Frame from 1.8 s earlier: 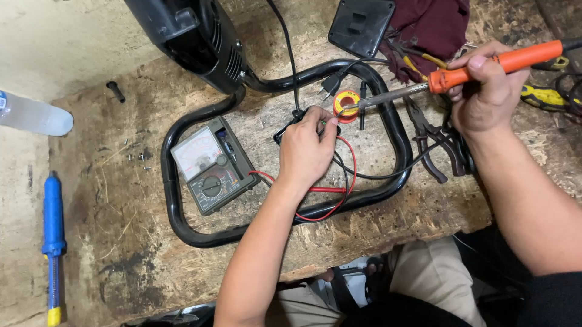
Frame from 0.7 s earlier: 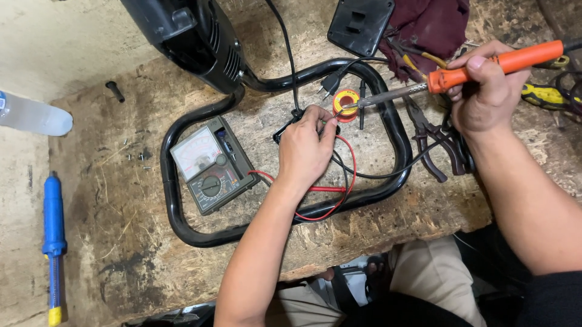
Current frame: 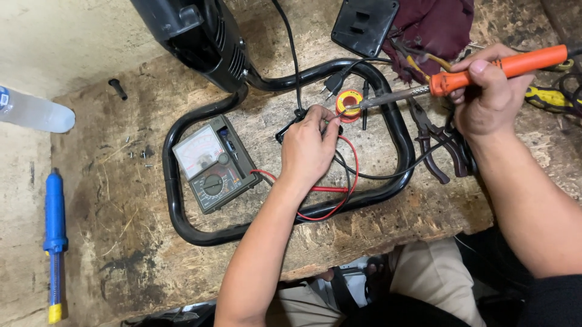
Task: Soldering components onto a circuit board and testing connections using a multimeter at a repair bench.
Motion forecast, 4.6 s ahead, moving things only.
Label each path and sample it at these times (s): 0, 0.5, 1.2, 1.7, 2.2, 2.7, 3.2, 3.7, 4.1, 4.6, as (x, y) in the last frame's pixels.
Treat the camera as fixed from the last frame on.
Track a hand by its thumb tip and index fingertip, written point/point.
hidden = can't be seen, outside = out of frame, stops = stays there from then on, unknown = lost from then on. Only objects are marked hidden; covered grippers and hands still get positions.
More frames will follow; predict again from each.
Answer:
orange soldering iron: (452, 82) (454, 81) (452, 82) (451, 82) (457, 78) (484, 66) hidden hidden hidden hidden
yellow-handled pliers: (415, 57) (415, 57) (415, 57) (415, 57) (415, 57) (415, 57) (415, 57) (415, 57) (415, 57) (438, 54)
left hand: (335, 120)/(330, 122) (335, 121)/(330, 123) (333, 120)/(330, 122) (334, 120)/(330, 122) (334, 120)/(331, 120) (332, 117)/(332, 119) (338, 113)/(335, 111) (338, 113)/(334, 115) (330, 115)/(329, 113) (322, 118)/(320, 115)
right hand: (475, 63)/(467, 67) (478, 61)/(466, 67) (474, 64)/(462, 69) (474, 63)/(462, 69) (482, 59)/(471, 66) (516, 50)/(501, 58) outside outside outside (419, 71)/(430, 49)

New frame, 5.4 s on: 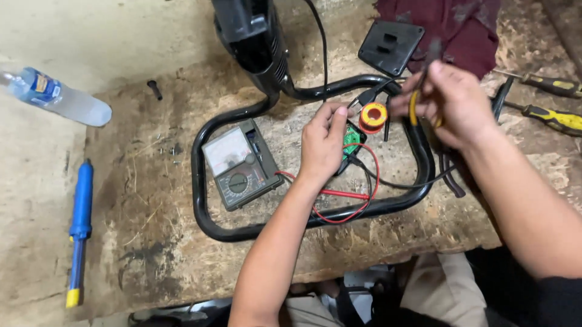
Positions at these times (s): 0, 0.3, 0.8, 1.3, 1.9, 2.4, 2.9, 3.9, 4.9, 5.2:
yellow-handled pliers: (422, 91) (397, 109) (398, 112) (400, 115) (465, 76) (456, 83) stops
short thin black wire: (347, 107) (350, 107) (352, 108) (353, 109) (340, 107) (332, 103) (331, 103) (337, 104) stops
left hand: (342, 110)/(352, 111) (348, 111)/(350, 110) (355, 113)/(353, 112) (354, 114)/(355, 113) (339, 112)/(340, 109) (329, 111)/(330, 111) (329, 110)/(330, 112) (334, 111)/(335, 111) stops
right hand: (428, 64)/(408, 86) (388, 111)/(385, 110) (384, 113)/(389, 115) (385, 113)/(400, 123) (451, 74)/(472, 81) (378, 143)/(373, 137) (360, 182)/(354, 178) (387, 121)/(390, 121) (382, 122)/(371, 115) (380, 121)/(378, 117)

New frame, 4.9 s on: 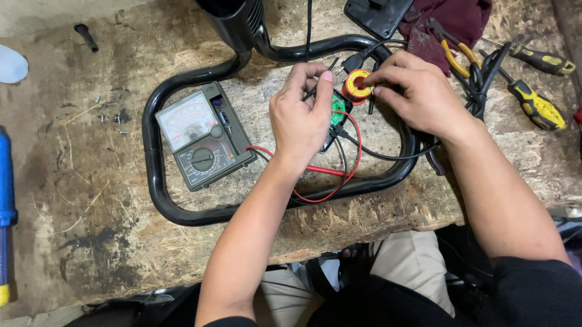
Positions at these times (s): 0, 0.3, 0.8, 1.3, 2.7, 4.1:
yellow-handled pliers: (454, 49) (454, 49) (454, 49) (454, 49) (395, 78) (378, 92)
short thin black wire: (330, 66) (329, 67) (324, 71) (333, 88) (339, 71) hidden
left hand: (327, 76)/(326, 76) (327, 75)/(327, 75) (352, 86)/(332, 80) (353, 82)/(356, 75) (342, 71)/(341, 68) (373, 86)/(370, 87)
right hand: (374, 91)/(363, 82) (372, 90)/(371, 85) (384, 73)/(388, 71) (361, 98)/(372, 74) (389, 83)/(384, 82) (380, 104)/(383, 71)

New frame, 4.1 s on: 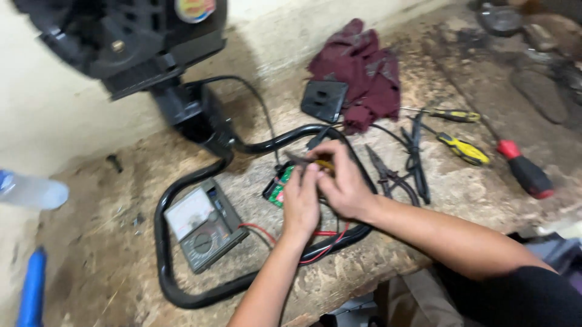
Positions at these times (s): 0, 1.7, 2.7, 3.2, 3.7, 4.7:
yellow-handled pliers: (317, 163) (290, 164) stops
left hand: (314, 160)/(319, 160) (295, 162)/(295, 176) (294, 152)/(284, 150) (292, 152)/(280, 152) stops

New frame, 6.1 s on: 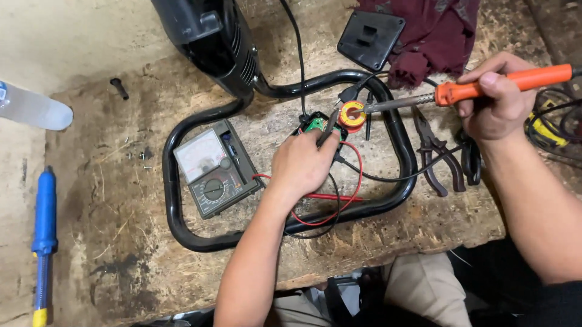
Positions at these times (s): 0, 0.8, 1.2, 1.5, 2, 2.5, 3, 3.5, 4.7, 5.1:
orange soldering iron: (457, 93) (450, 96) (448, 99) (450, 98) (448, 101) (449, 100) (448, 101) (450, 101) (484, 51) (407, 128)
yellow-handled pliers: (324, 138) (332, 139) (332, 141) (331, 141) (330, 141) (331, 142) (331, 142) (330, 141) (349, 133) (346, 138)
left hand: (336, 131)/(326, 150) (342, 141)/(323, 155) (339, 145)/(321, 156) (339, 145)/(320, 157) (339, 145)/(319, 156) (339, 145)/(320, 155) (340, 145)/(320, 156) (340, 145)/(320, 154) (338, 119)/(363, 137) (336, 136)/(360, 138)
right hand: (485, 75)/(468, 78) (472, 80)/(457, 83) (473, 84)/(456, 84) (473, 83)/(456, 84) (470, 86)/(456, 88) (473, 82)/(459, 86) (470, 86)/(457, 90) (473, 85)/(460, 89) (481, 79)/(481, 52) (366, 183)/(395, 137)

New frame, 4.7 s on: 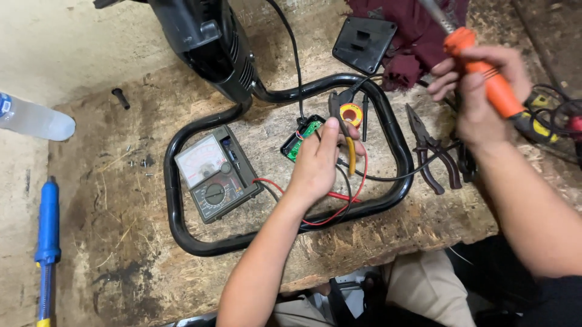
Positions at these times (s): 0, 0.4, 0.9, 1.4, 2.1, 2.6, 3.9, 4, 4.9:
orange soldering iron: (467, 51) (399, 126) (394, 121) (414, 104) (412, 94) (408, 86) (403, 94) (404, 92) (413, 91)
yellow-handled pliers: (344, 133) (341, 138) (348, 138) (381, 123) (382, 118) (385, 111) (378, 122) stops
left hand: (332, 119)/(357, 136) (331, 136)/(354, 137) (345, 136)/(360, 128) (348, 131)/(341, 132) (335, 126)/(326, 128) (338, 127)/(326, 128) (336, 125)/(324, 126) (336, 124)/(325, 127) (319, 128)/(323, 122)
right hand: (466, 77)/(465, 51) (361, 180)/(388, 134) (356, 174)/(381, 133) (392, 148)/(402, 112) (411, 134)/(402, 105) (410, 124)/(399, 95) (408, 138)/(395, 101) (407, 138)/(396, 101) (408, 135)/(406, 99)

